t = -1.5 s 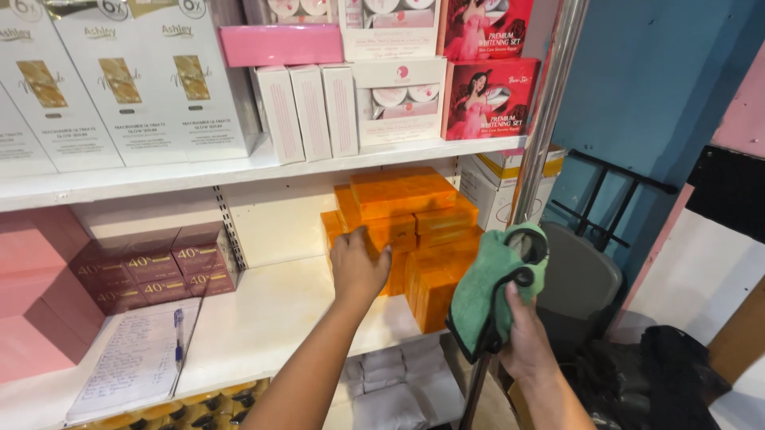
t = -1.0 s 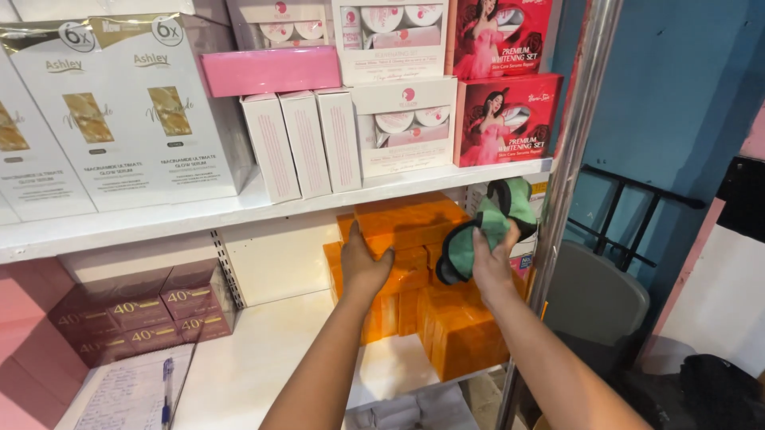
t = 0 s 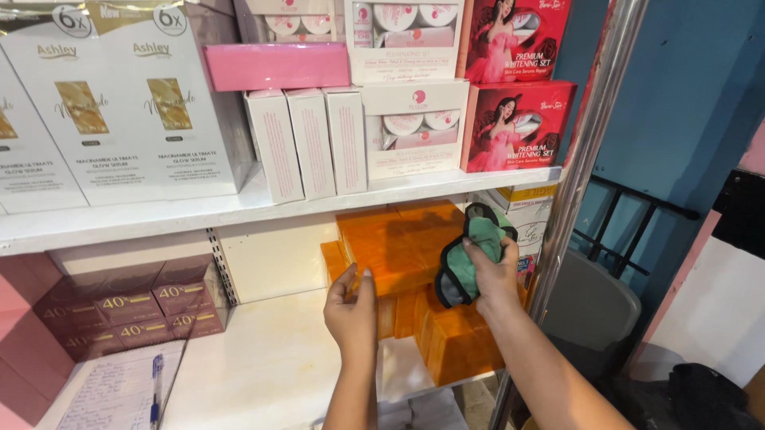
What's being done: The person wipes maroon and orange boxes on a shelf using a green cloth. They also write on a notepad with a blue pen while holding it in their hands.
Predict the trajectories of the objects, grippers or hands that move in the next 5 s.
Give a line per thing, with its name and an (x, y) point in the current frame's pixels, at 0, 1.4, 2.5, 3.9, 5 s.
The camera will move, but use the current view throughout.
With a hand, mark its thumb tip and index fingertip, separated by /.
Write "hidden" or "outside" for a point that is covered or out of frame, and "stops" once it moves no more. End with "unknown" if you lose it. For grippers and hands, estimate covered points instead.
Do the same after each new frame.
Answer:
green cloth with black trim: (471, 253) (491, 322) (503, 405) (393, 365) (399, 365)
wrapped orange soap pack: (400, 245) (428, 388) outside (333, 326) (338, 346)
left hand: (368, 273)/(355, 268) (419, 429)/(429, 381) outside/(451, 412) (306, 351)/(341, 328) (301, 366)/(341, 352)
right hand: (466, 242)/(491, 235) (476, 354)/(504, 299) outside/(515, 389) (388, 367)/(377, 345) (387, 356)/(372, 342)

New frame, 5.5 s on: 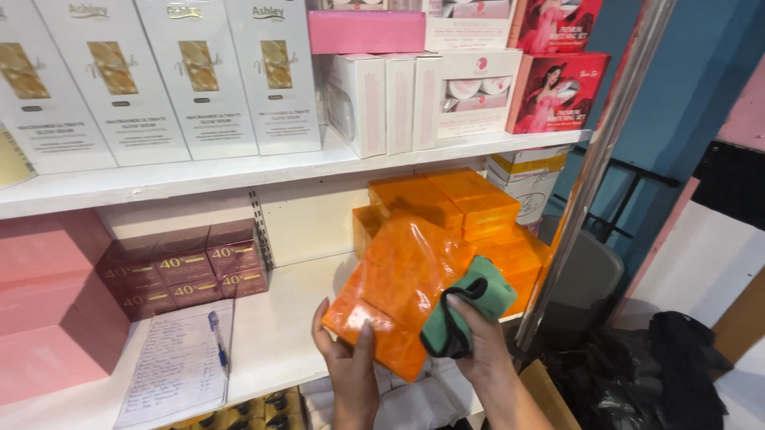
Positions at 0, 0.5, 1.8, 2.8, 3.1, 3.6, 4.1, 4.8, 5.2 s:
green cloth with black trim: (467, 306) (399, 313) (356, 317) (356, 318) (357, 320) (377, 350) (463, 329) (495, 257) (459, 226)
wrapped orange soap pack: (397, 290) (340, 332) (308, 289) (307, 288) (308, 290) (300, 290) stops
left hand: (368, 325)/(326, 302) (297, 355)/(315, 337) (310, 317)/(277, 289) (316, 329)/(290, 295) (315, 331)/(287, 298) (307, 331)/(276, 302) (383, 328)/(361, 293) (404, 232)/(367, 231) (404, 211)/(379, 233)
right hand: (452, 301)/(454, 286) (387, 311)/(391, 294) (348, 322)/(358, 299) (351, 325)/(361, 297) (353, 328)/(361, 297) (373, 351)/(378, 329) (461, 328)/(461, 314) (500, 260)/(499, 244) (459, 234)/(458, 207)

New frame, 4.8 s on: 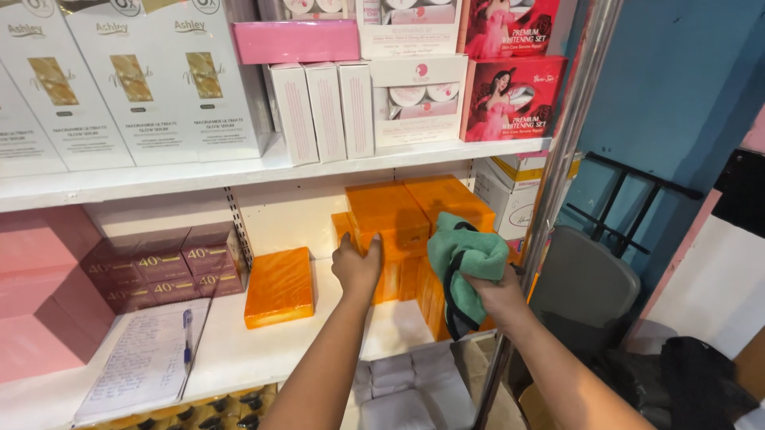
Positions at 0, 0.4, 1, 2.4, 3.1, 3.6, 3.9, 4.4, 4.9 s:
green cloth with black trim: (461, 265) (428, 233) (423, 236) (427, 307) (485, 282) (401, 284) (400, 226) (394, 283) (395, 300)
wrapped orange soap pack: (386, 213) (383, 210) (375, 212) (448, 289) (411, 303) (349, 307) (361, 316) (325, 272) (320, 273)
left hand: (377, 237)/(345, 235) (382, 217)/(361, 237) (378, 226)/(356, 225) (424, 368)/(407, 309) (372, 357)/(375, 297) (316, 302)/(325, 282) (326, 312)/(365, 313) (290, 288)/(327, 278) (302, 297)/(330, 280)
right hand: (465, 268)/(467, 253) (427, 240)/(429, 215) (421, 242)/(421, 228) (413, 345)/(411, 297) (464, 277)/(458, 274) (374, 298)/(401, 253) (386, 228)/(375, 214) (376, 293)/(360, 287) (362, 303)/(384, 287)

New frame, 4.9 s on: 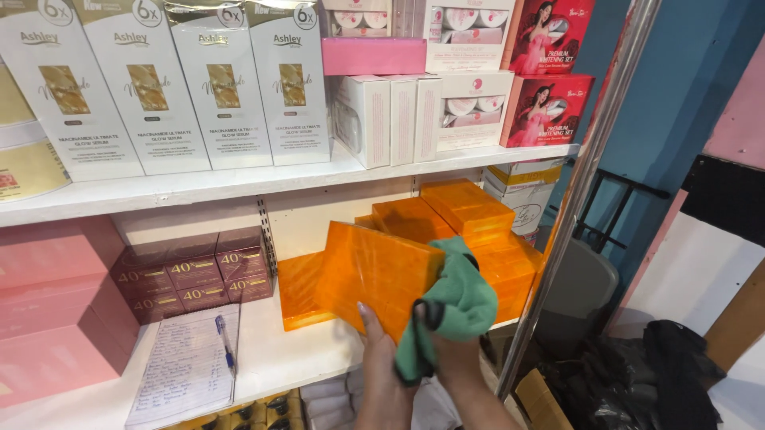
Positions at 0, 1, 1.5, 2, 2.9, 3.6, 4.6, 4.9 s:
green cloth with black trim: (449, 305) (431, 242) (350, 225) (404, 227) (416, 339) (371, 317) (361, 350) (367, 342)
wrapped orange soap pack: (377, 281) (384, 293) (363, 296) (352, 297) (351, 324) (319, 305) (303, 310) (311, 308)
left hand: (357, 307)/(376, 288) (372, 318)/(333, 283) (353, 320)/(305, 279) (337, 322)/(298, 285) (337, 327)/(316, 313) (307, 307)/(291, 304) (308, 368)/(279, 309) (316, 361)/(283, 307)
right hand: (417, 310)/(434, 293) (419, 248)/(427, 190) (356, 276)/(326, 225) (391, 240)/(377, 202) (400, 336)/(400, 328) (360, 312)/(363, 308) (349, 362)/(364, 318) (356, 345)/(369, 313)

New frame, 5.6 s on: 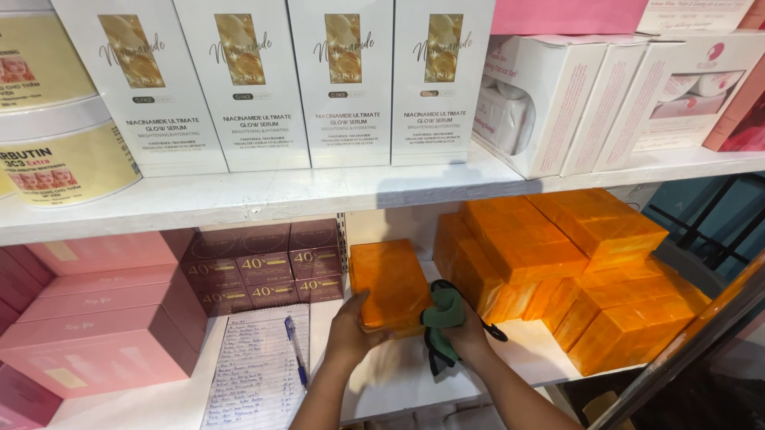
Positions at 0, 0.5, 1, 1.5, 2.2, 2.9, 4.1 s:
green cloth with black trim: (442, 320) (438, 319) (457, 342) (524, 342) (665, 303) (607, 279) (474, 258)
wrapped orange soap pack: (521, 238) (521, 238) (521, 238) (521, 238) (521, 238) (509, 226) (495, 291)
left hand: (390, 336)/(367, 290) (390, 339)/(362, 291) (397, 346)/(344, 294) (447, 359)/(397, 314) (527, 304)/(486, 270) (482, 239)/(488, 261) (488, 326)/(488, 318)
right hand: (438, 323)/(442, 295) (428, 326)/(434, 298) (447, 346)/(455, 326) (528, 342)/(524, 322) (671, 313)/(672, 265) (620, 286)/(624, 243) (477, 270)/(474, 223)

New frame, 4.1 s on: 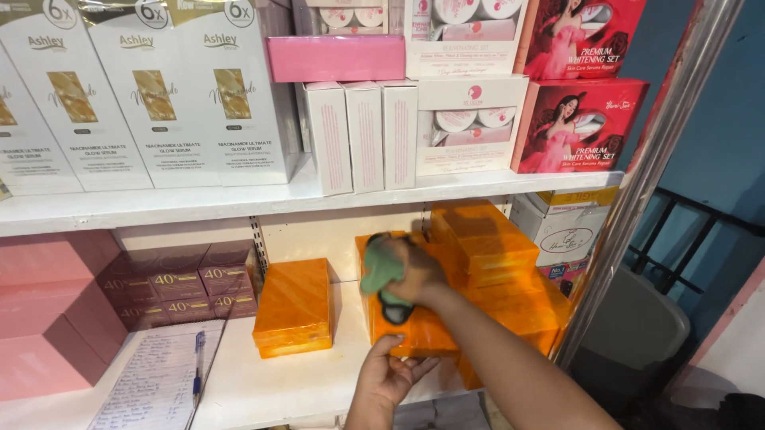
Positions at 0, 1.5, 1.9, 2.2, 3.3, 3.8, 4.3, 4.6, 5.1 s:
green cloth with black trim: (385, 272) (431, 299) (480, 257) (468, 298) (438, 314) (459, 282) (350, 292) (432, 257) (407, 299)
wrapped orange soap pack: (409, 305) (408, 302) (393, 297) (390, 291) (385, 330) (384, 348) (399, 351) (374, 353) (327, 334)
left hand: (399, 337)/(405, 331) (384, 328)/(391, 314) (349, 348)/(365, 315) (339, 335)/(362, 303) (332, 353)/(355, 331) (314, 355)/(336, 336) (325, 352)/(347, 339) (292, 351)/(321, 336) (256, 362)/(279, 332)
right hand: (386, 283)/(387, 240) (424, 309)/(424, 267) (479, 248)/(461, 238) (456, 307)/(436, 285) (418, 313)/(404, 307) (451, 294)/(429, 282) (437, 265)/(414, 256) (438, 271)/(424, 252) (407, 307)/(398, 286)

